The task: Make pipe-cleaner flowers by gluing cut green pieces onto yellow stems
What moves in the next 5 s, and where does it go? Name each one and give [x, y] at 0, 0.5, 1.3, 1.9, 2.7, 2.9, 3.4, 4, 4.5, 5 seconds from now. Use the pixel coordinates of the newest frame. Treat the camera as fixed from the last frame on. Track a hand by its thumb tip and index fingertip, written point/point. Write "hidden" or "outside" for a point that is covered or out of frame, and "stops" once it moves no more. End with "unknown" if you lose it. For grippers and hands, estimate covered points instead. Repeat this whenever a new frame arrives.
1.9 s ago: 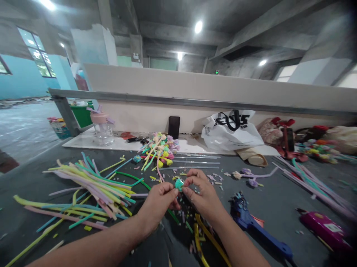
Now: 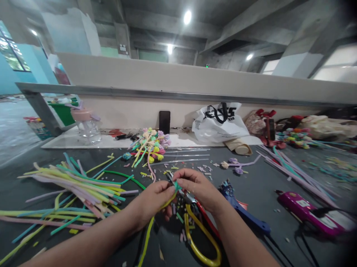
green pipe-cleaner flower with yellow stem: [177, 187] [175, 188] [171, 179] [170, 179] [171, 180] [172, 181] [171, 179] stops
left hand: [178, 188]/[176, 198] [179, 191]/[178, 201] [171, 185]/[170, 194] [169, 185]/[167, 196] [167, 186]/[165, 198] [167, 188]/[168, 195] [165, 187]/[168, 192] [165, 186]/[166, 192] [166, 185]/[164, 196] [169, 184]/[166, 195]

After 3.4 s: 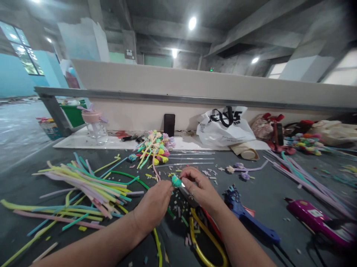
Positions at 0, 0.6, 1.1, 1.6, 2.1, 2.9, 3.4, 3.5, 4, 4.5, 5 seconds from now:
green pipe-cleaner flower with yellow stem: [176, 182] [175, 181] [175, 181] [174, 180] [175, 181] [176, 185] [176, 181] [166, 166] [153, 146] [174, 176] [179, 185]
left hand: [170, 190]/[173, 195] [170, 189]/[171, 195] [172, 187]/[170, 198] [174, 187]/[171, 198] [172, 187]/[168, 199] [170, 195]/[171, 201] [176, 184]/[175, 194] [161, 166]/[162, 174] [146, 150]/[147, 155] [172, 181]/[172, 191] [178, 191]/[176, 197]
right hand: [184, 179]/[182, 182] [181, 183]/[179, 184] [179, 185]/[180, 186] [178, 183]/[179, 185] [179, 182]/[179, 184] [181, 185]/[180, 187] [185, 174]/[182, 170] [186, 172]/[183, 166] [187, 170]/[186, 166] [183, 181]/[178, 168] [178, 191]/[173, 179]

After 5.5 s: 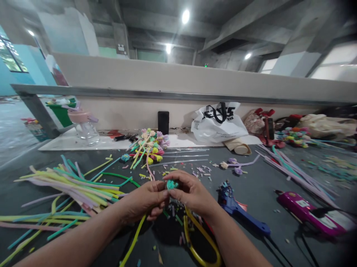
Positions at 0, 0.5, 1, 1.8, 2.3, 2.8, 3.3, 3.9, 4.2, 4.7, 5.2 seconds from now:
green pipe-cleaner flower with yellow stem: [171, 185] [170, 186] [170, 181] [172, 187] [173, 187] [170, 181] [156, 172] [156, 172] [155, 169] [156, 167] [156, 171]
scissors with yellow and red handles: [189, 211] [189, 211] [189, 211] [189, 211] [189, 211] [189, 211] [194, 200] [200, 196] [192, 167] [186, 176] [179, 184]
left hand: [171, 193]/[167, 196] [167, 191]/[164, 199] [167, 186]/[164, 196] [171, 195]/[164, 204] unknown
right hand: [171, 191]/[165, 181] [171, 198]/[166, 172] [167, 194]/[168, 169] [168, 194]/[166, 180] [169, 191]/[166, 180] [171, 183]/[171, 171] [193, 206]/[192, 201] [210, 218]/[197, 194] [190, 198]/[185, 180] [183, 188]/[182, 173] [181, 200]/[174, 177]

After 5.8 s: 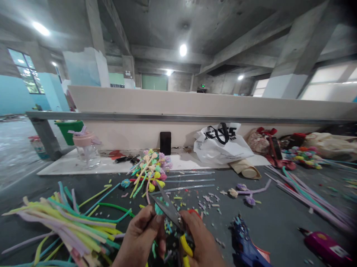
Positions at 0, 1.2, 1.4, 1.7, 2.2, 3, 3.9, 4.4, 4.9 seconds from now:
green pipe-cleaner flower with yellow stem: [160, 208] [157, 204] [158, 202] [157, 201] [157, 201] [159, 206] [184, 230] [183, 235] [162, 199]
scissors with yellow and red handles: [183, 230] [183, 224] [182, 224] [182, 224] [181, 226] [182, 231] [204, 211] [201, 213] [201, 213]
left hand: [163, 215]/[162, 228] [160, 213]/[160, 222] [163, 211]/[161, 222] [163, 212]/[159, 224] [161, 213]/[160, 228] [162, 214]/[159, 228] [179, 227]/[178, 251] [180, 237]/[187, 259] [161, 205]/[165, 217]
right hand: [183, 248]/[176, 217] [192, 250]/[177, 215] [192, 250]/[177, 214] [191, 252]/[176, 213] [190, 253]/[176, 214] [185, 247]/[177, 218] [192, 235]/[190, 205] [190, 241]/[186, 208] [193, 229]/[189, 205]

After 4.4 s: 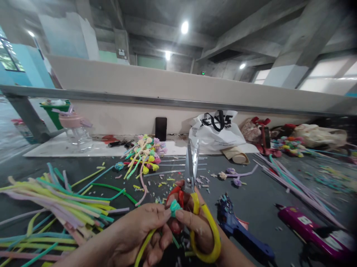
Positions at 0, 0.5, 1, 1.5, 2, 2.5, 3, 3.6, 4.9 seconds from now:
green pipe-cleaner flower with yellow stem: [175, 208] [155, 176] [150, 172] [148, 177] [151, 181] [152, 182] [152, 182] [152, 180] [160, 180]
scissors with yellow and red handles: [193, 190] [193, 189] [180, 199] [175, 207] [175, 207] [174, 209] [173, 210] [175, 210] [190, 202]
left hand: [172, 210]/[178, 227] [154, 182]/[158, 192] [152, 180]/[155, 186] [154, 185]/[153, 193] [158, 190]/[155, 202] [159, 191]/[157, 202] [158, 191]/[157, 199] [158, 189]/[156, 197] [157, 183]/[161, 200]
right hand: [181, 213]/[179, 185] [184, 203]/[181, 183] [173, 208]/[172, 194] [170, 218]/[169, 195] [170, 219]/[167, 197] [169, 219]/[167, 197] [168, 218]/[166, 198] [170, 216]/[166, 198] [181, 209]/[177, 192]

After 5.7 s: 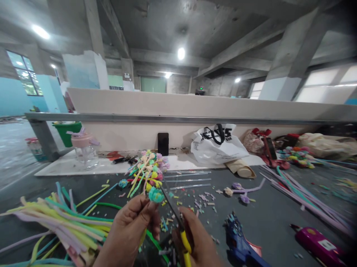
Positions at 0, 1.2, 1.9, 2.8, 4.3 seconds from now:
green pipe-cleaner flower with yellow stem: [156, 196] [157, 202] [157, 199] [175, 222] [171, 216]
scissors with yellow and red handles: [181, 226] [178, 227] [181, 230] hidden [198, 216]
left hand: [158, 203]/[155, 219] [158, 209]/[157, 227] [157, 206]/[156, 223] [168, 239]/[170, 242] [173, 223]/[165, 243]
right hand: [177, 233]/[175, 211] [179, 242]/[174, 212] [178, 236]/[174, 212] unknown

